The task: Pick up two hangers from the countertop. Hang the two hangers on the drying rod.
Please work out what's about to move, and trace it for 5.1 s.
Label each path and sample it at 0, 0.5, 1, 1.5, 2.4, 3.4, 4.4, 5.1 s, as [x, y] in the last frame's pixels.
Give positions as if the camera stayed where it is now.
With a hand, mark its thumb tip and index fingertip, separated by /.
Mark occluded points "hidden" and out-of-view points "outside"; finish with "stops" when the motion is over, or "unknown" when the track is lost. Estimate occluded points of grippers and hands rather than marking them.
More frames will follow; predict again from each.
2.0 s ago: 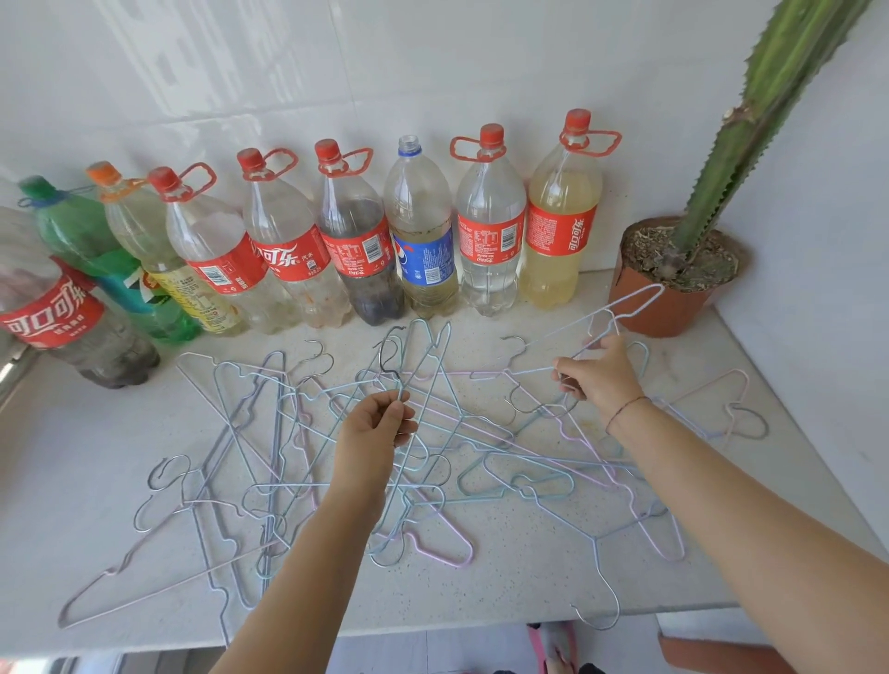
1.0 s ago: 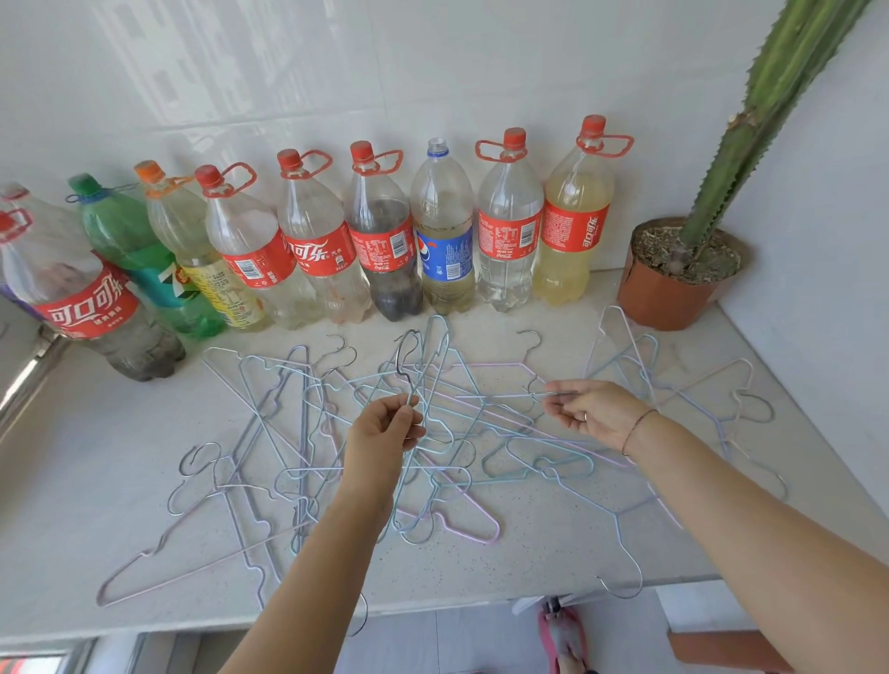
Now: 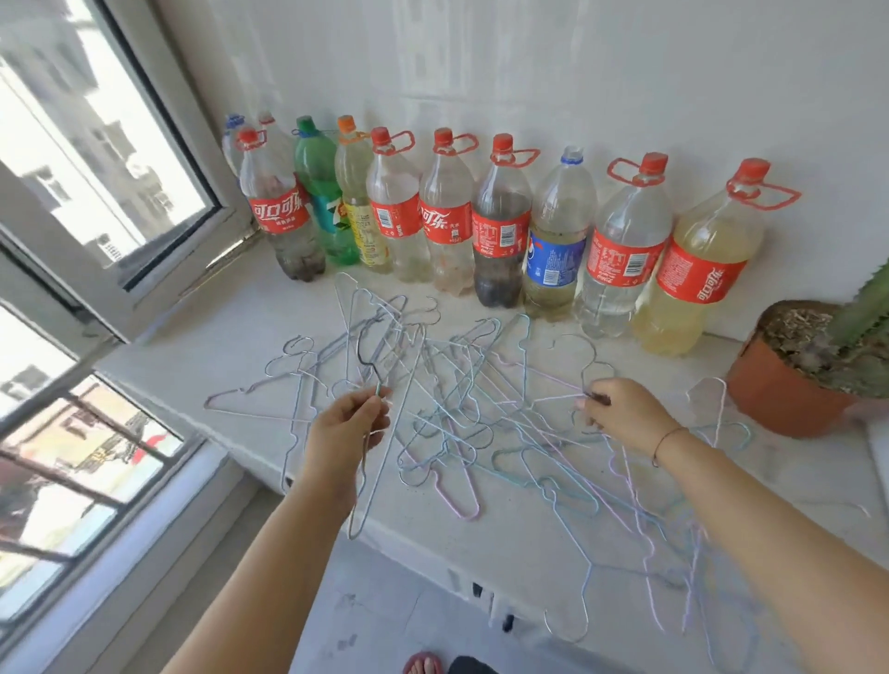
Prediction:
white wire hanger: [385, 417] [211, 672] hidden hidden hidden hidden hidden hidden
white wire hanger: [583, 407] [429, 500] outside hidden hidden hidden hidden hidden
left hand: [376, 402]/[386, 394] [168, 622]/[173, 591] unknown
right hand: [582, 401]/[596, 417] [401, 466]/[375, 478] unknown

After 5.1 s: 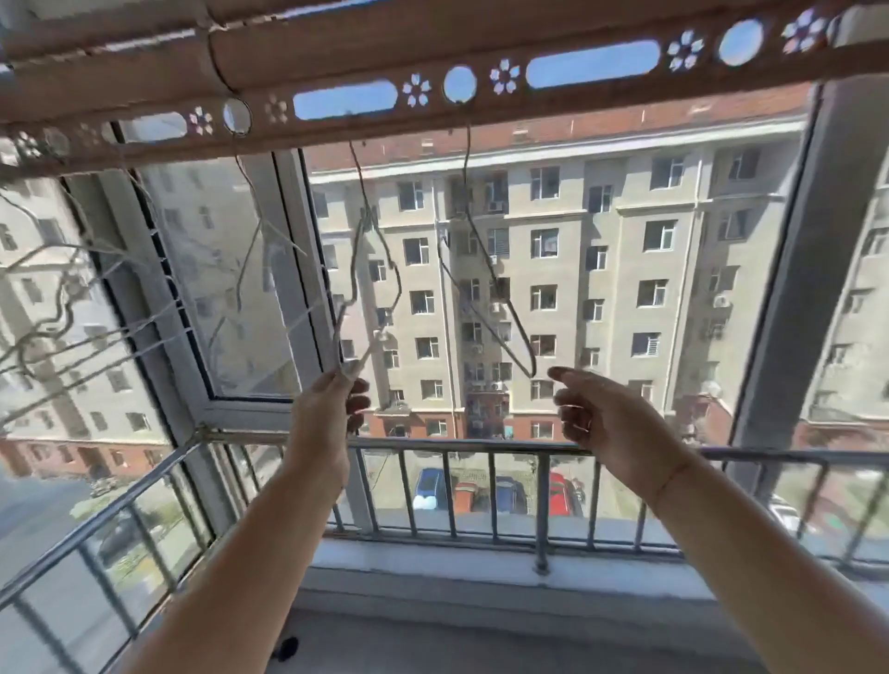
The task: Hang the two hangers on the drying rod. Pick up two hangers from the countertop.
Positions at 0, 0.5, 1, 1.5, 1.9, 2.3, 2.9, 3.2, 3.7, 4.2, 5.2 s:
left hand: [356, 367]/[365, 372] [611, 539]/[601, 510] outside unknown
right hand: [558, 380]/[543, 374] [720, 540]/[737, 494] outside unknown

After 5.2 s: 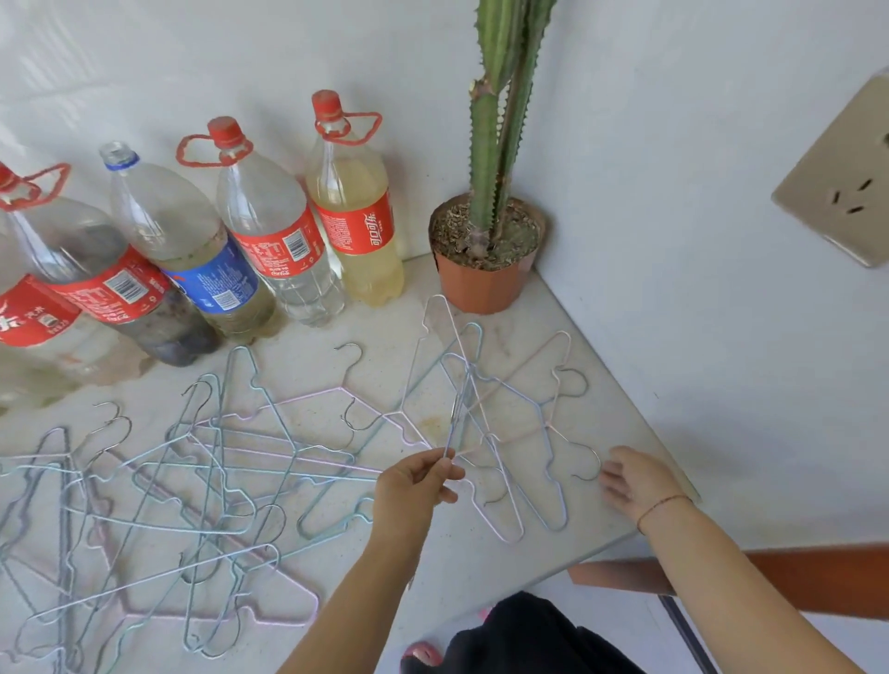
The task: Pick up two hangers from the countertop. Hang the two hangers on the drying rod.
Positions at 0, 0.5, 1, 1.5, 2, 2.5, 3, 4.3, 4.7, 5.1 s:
blue wire hanger: [453, 438] [440, 469] [429, 437] [345, 457] outside hidden hidden hidden hidden hidden
pale pink wire hanger: [525, 403] [518, 384] [495, 379] [474, 373] [303, 564] outside hidden hidden hidden hidden
left hand: [449, 462]/[454, 452] [444, 455]/[452, 446] [427, 424]/[440, 413] [319, 416]/[334, 401] outside unknown
right hand: [613, 457]/[614, 459] [594, 406]/[575, 385] [522, 364]/[514, 359] [451, 348]/[452, 355] [237, 575]/[214, 603] unknown

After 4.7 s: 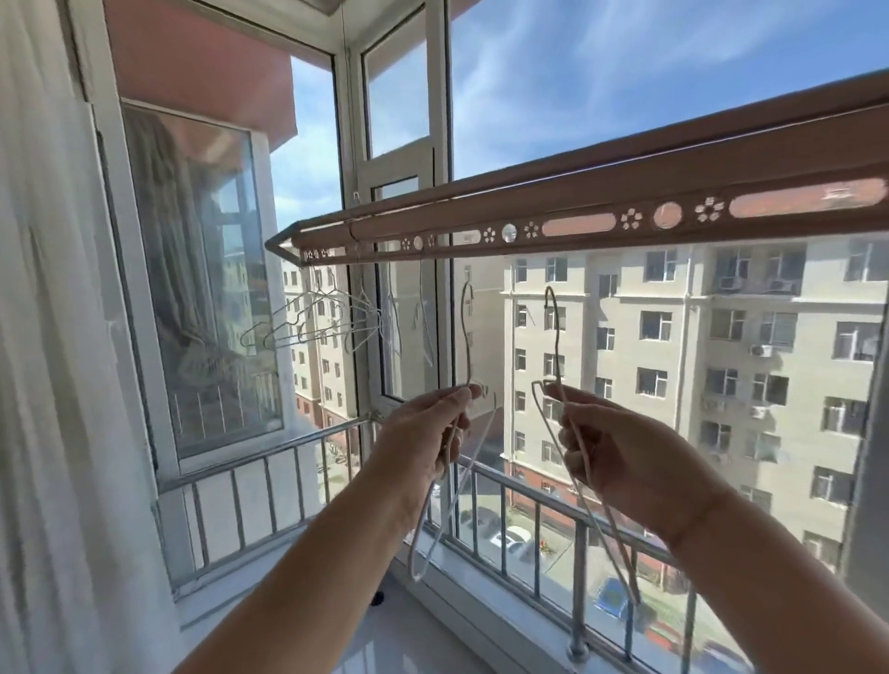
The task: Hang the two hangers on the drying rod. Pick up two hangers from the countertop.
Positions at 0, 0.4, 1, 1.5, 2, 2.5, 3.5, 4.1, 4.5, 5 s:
blue wire hanger: [453, 466] [460, 369] [449, 328] [453, 336] [452, 333] [454, 336] hidden hidden hidden hidden
pale pink wire hanger: [581, 472] [544, 390] [519, 343] [520, 358] [524, 354] [502, 341] hidden hidden hidden hidden
left hand: [465, 399]/[484, 397] [465, 322]/[479, 320] [450, 293]/[460, 294] [454, 305]/[463, 308] [431, 363]/[437, 371] [552, 529]/[563, 517] unknown
right hand: [556, 417]/[535, 394] [523, 339]/[509, 322] [497, 305]/[488, 292] [498, 318]/[488, 314] [524, 386]/[523, 380] [631, 546]/[669, 539] unknown

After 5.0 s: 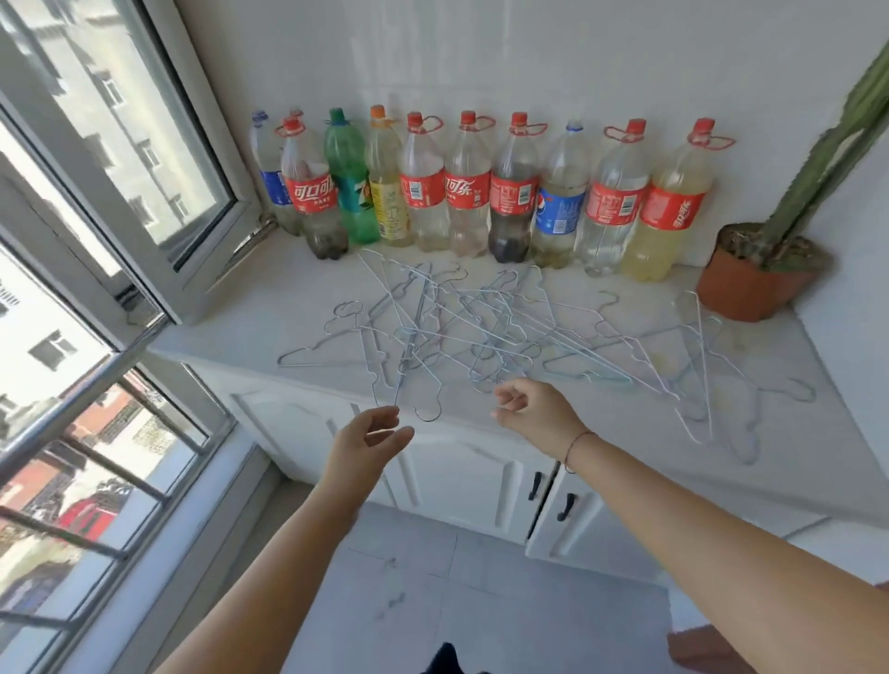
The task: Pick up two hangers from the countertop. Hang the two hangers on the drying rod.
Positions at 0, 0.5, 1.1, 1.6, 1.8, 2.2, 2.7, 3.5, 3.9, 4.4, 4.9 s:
light blue wire hanger: [424, 347] [428, 353] [430, 345] [432, 315] [449, 305] [450, 302] [422, 304] [365, 375] [236, 650] hidden hidden
pink wire hanger: [350, 350] [350, 350] [350, 350] [350, 350] [348, 348] [350, 343] [337, 335] [242, 462] outside hidden hidden
left hand: [408, 428]/[401, 408] [376, 367]/[372, 358] [355, 354]/[354, 352] [373, 310]/[375, 310] [380, 314]/[381, 316] [371, 301]/[374, 306] [325, 303]/[332, 301] [207, 418]/[226, 402] outside unknown
right hand: [493, 412]/[492, 394] [439, 392]/[437, 374] [438, 360]/[432, 356] [440, 293]/[437, 295] [443, 288]/[436, 286] [446, 285]/[439, 284] [410, 276]/[403, 271] [337, 346]/[314, 339] outside unknown

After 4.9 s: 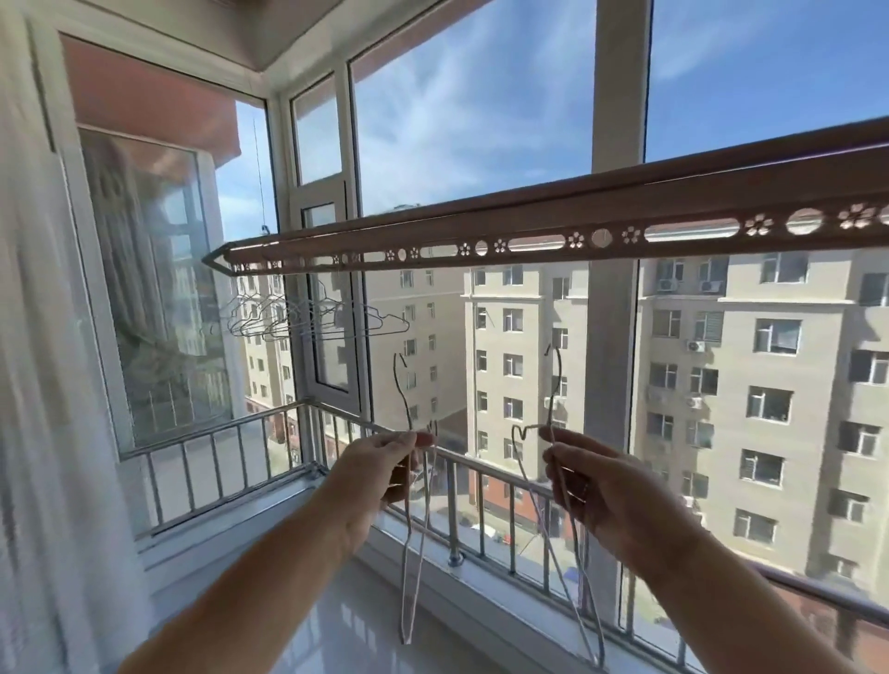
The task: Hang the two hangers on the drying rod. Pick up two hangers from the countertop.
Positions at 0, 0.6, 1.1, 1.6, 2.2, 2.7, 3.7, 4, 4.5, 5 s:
light blue wire hanger: [558, 521] [451, 384] [417, 347] [415, 335] [419, 334] [417, 338] hidden hidden hidden hidden
pink wire hanger: [417, 514] [362, 387] [354, 345] [364, 324] [385, 327] [377, 325] hidden hidden hidden hidden
left hand: [409, 439]/[433, 446] [360, 337]/[373, 339] [351, 306]/[364, 308] [362, 292]/[373, 295] [369, 304]/[380, 310] [401, 392]/[407, 395] outside outside unknown
right hand: [549, 459]/[531, 437] [437, 341]/[431, 331] [396, 308]/[393, 302] [398, 300]/[396, 294] [406, 307]/[407, 305] [441, 383]/[448, 378] outside outside unknown

